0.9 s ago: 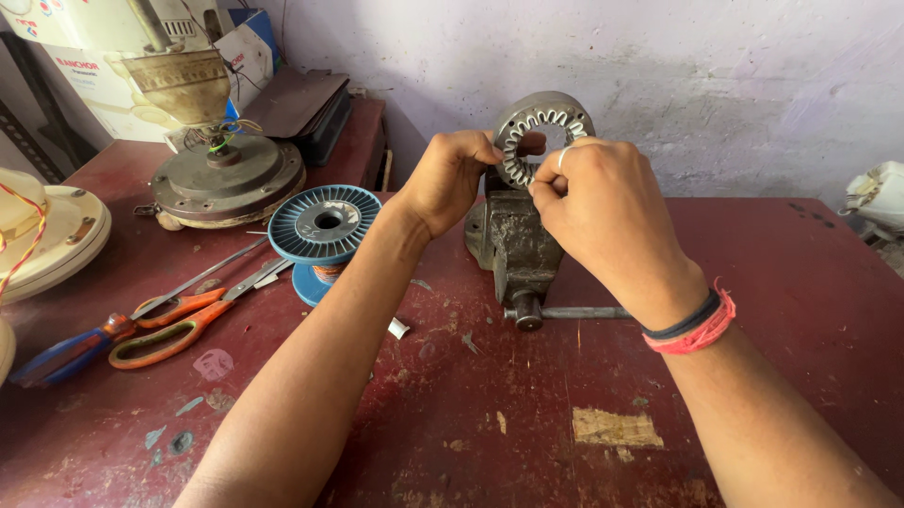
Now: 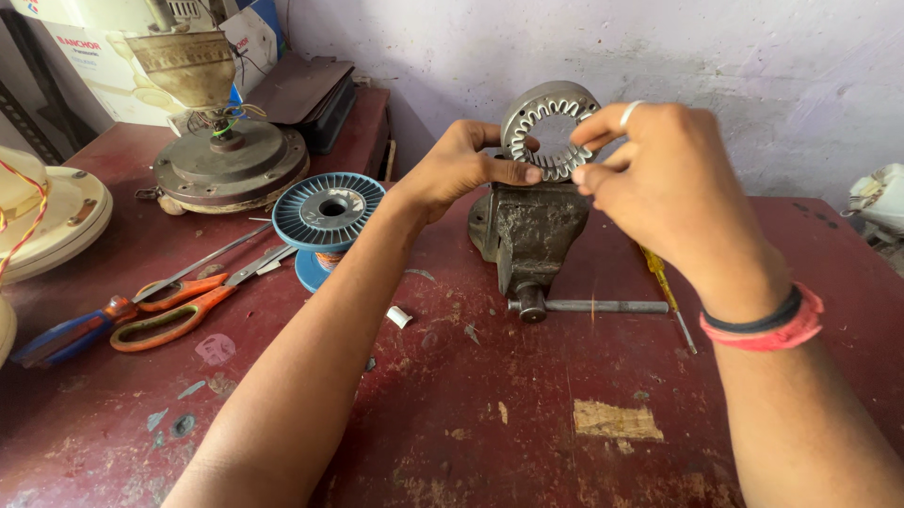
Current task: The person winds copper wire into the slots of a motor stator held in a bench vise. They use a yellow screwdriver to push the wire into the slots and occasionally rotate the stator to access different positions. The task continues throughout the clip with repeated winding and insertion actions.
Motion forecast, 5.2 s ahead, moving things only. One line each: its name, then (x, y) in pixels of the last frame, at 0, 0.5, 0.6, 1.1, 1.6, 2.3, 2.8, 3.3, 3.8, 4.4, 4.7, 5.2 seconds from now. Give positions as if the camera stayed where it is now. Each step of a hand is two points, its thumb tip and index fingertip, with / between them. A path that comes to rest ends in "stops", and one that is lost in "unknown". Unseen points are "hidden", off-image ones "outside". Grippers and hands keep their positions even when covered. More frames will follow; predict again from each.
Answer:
thin copper wire strand: (595, 289) (621, 269) (622, 267) (617, 288) (630, 311) (641, 317) (647, 315) (631, 319) (632, 329) (645, 320) (632, 320) (635, 317)
right hand: (582, 173)/(575, 142) (575, 202)/(583, 210) (572, 203)/(582, 212) (578, 226)/(584, 234) (609, 244)/(616, 259) (608, 251)/(620, 267) (595, 236)/(622, 238) (568, 174)/(566, 123) (548, 180)/(556, 126) (552, 189)/(553, 128) (555, 178)/(553, 129) (553, 177)/(549, 134)

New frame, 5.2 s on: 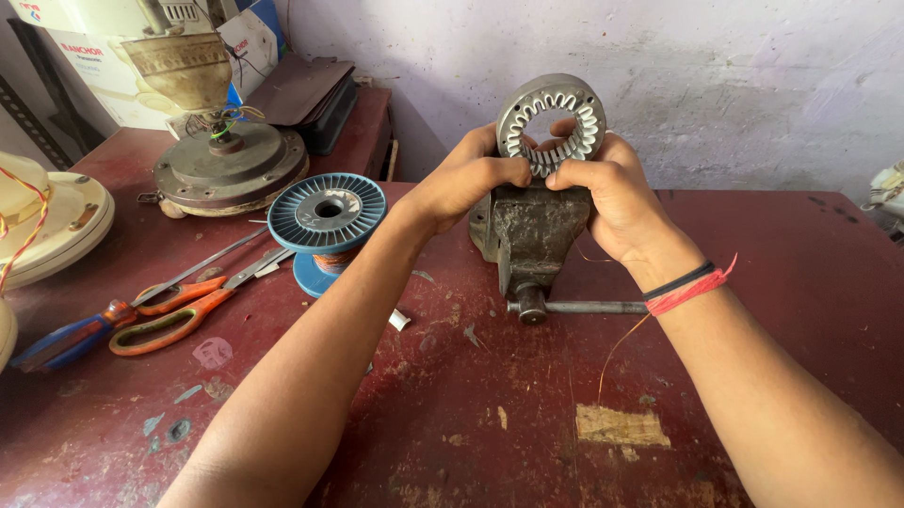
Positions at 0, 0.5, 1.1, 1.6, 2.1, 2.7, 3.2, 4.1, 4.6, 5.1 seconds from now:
thin copper wire strand: (643, 320) (623, 322) (624, 322) (639, 316) (617, 329) (587, 376) (643, 272) (548, 249) (539, 242) (546, 231)
left hand: (526, 175)/(537, 156) (526, 179)/(536, 152) (529, 180)/(541, 146) (544, 179)/(552, 150) (541, 182)/(547, 161) (556, 188)/(547, 168) (524, 175)/(543, 133) (513, 148)/(546, 135) (492, 156)/(544, 135) (488, 159)/(539, 142)
right hand: (556, 177)/(551, 133) (545, 181)/(548, 136) (556, 177)/(554, 132) (611, 171)/(605, 160) (568, 254)/(569, 265) (542, 320)/(538, 328) (609, 119)/(610, 136) (559, 144)/(563, 154) (559, 125)/(568, 150) (551, 129)/(559, 134)

